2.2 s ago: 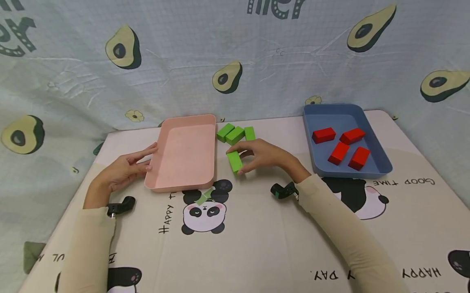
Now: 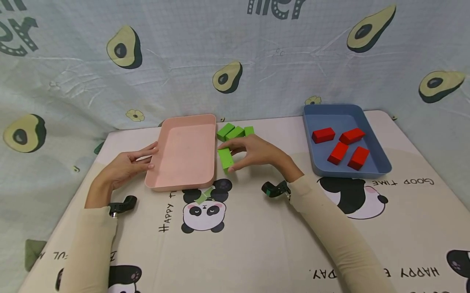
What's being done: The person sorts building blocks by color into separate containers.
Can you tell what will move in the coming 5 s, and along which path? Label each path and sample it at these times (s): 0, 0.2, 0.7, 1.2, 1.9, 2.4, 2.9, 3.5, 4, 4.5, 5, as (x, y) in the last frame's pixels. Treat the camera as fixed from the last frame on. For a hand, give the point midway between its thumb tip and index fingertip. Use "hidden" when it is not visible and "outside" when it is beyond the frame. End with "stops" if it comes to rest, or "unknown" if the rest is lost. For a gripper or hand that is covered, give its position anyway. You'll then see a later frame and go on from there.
green block: (226, 160) (224, 160) (218, 160) (214, 161) (206, 160) (200, 159) (192, 159) (185, 158) (179, 157) (177, 157) (175, 162)
right hand: (220, 161) (219, 161) (213, 160) (208, 162) (200, 160) (194, 159) (185, 159) (178, 159) (173, 157) (171, 159) (168, 163)

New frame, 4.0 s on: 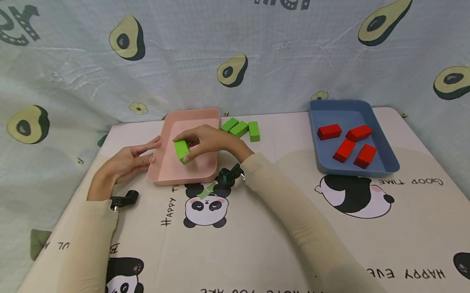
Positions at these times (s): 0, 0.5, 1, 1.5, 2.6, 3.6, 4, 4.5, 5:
green block: (182, 151) (180, 152) (178, 156) (185, 165) stops
right hand: (176, 152) (174, 154) (171, 158) (178, 152) (236, 121) (250, 130) stops

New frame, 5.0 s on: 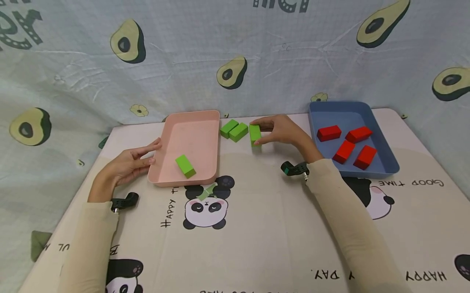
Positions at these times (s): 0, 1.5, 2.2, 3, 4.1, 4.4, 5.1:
green block: (255, 135) (246, 138) (237, 141) (227, 140) (211, 145) (207, 146) (202, 147)
right hand: (250, 134) (240, 139) (231, 141) (221, 142) (204, 146) (201, 146) (195, 147)

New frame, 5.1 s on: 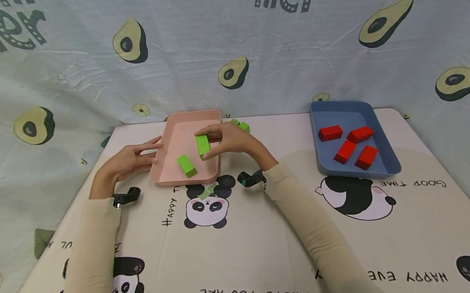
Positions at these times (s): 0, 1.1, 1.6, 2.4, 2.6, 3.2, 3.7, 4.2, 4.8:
green block: (203, 146) (205, 147) (203, 146) (198, 146) (197, 146) (196, 146) (196, 150) (202, 156) (202, 156)
right hand: (196, 147) (198, 147) (198, 147) (191, 147) (190, 148) (189, 147) (187, 146) (189, 146) (210, 141)

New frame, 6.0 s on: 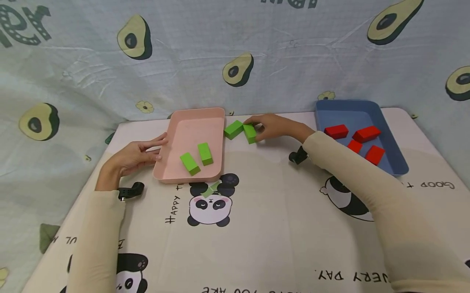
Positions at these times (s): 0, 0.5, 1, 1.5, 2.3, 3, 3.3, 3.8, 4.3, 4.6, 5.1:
green block: (250, 133) (253, 135) (258, 135) (256, 139) (260, 141) (260, 142) (258, 142) (255, 143) (253, 144) (251, 143) (247, 144)
right hand: (246, 132) (247, 137) (251, 138) (250, 142) (253, 143) (254, 144) (252, 146) (249, 145) (245, 146) (243, 146) (240, 146)

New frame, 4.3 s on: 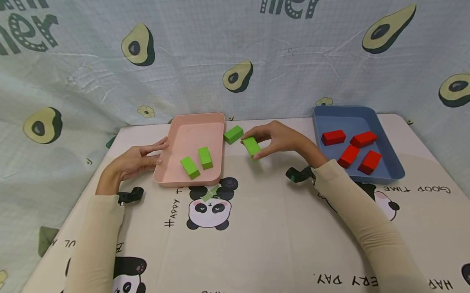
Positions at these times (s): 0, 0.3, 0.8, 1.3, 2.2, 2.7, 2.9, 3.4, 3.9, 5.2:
green block: (252, 147) (250, 147) (247, 147) (244, 146) (238, 144) (234, 141) (232, 139) (230, 134) (225, 133) (215, 133)
right hand: (245, 150) (243, 150) (240, 150) (237, 148) (231, 146) (227, 142) (225, 140) (223, 136) (218, 135) (207, 133)

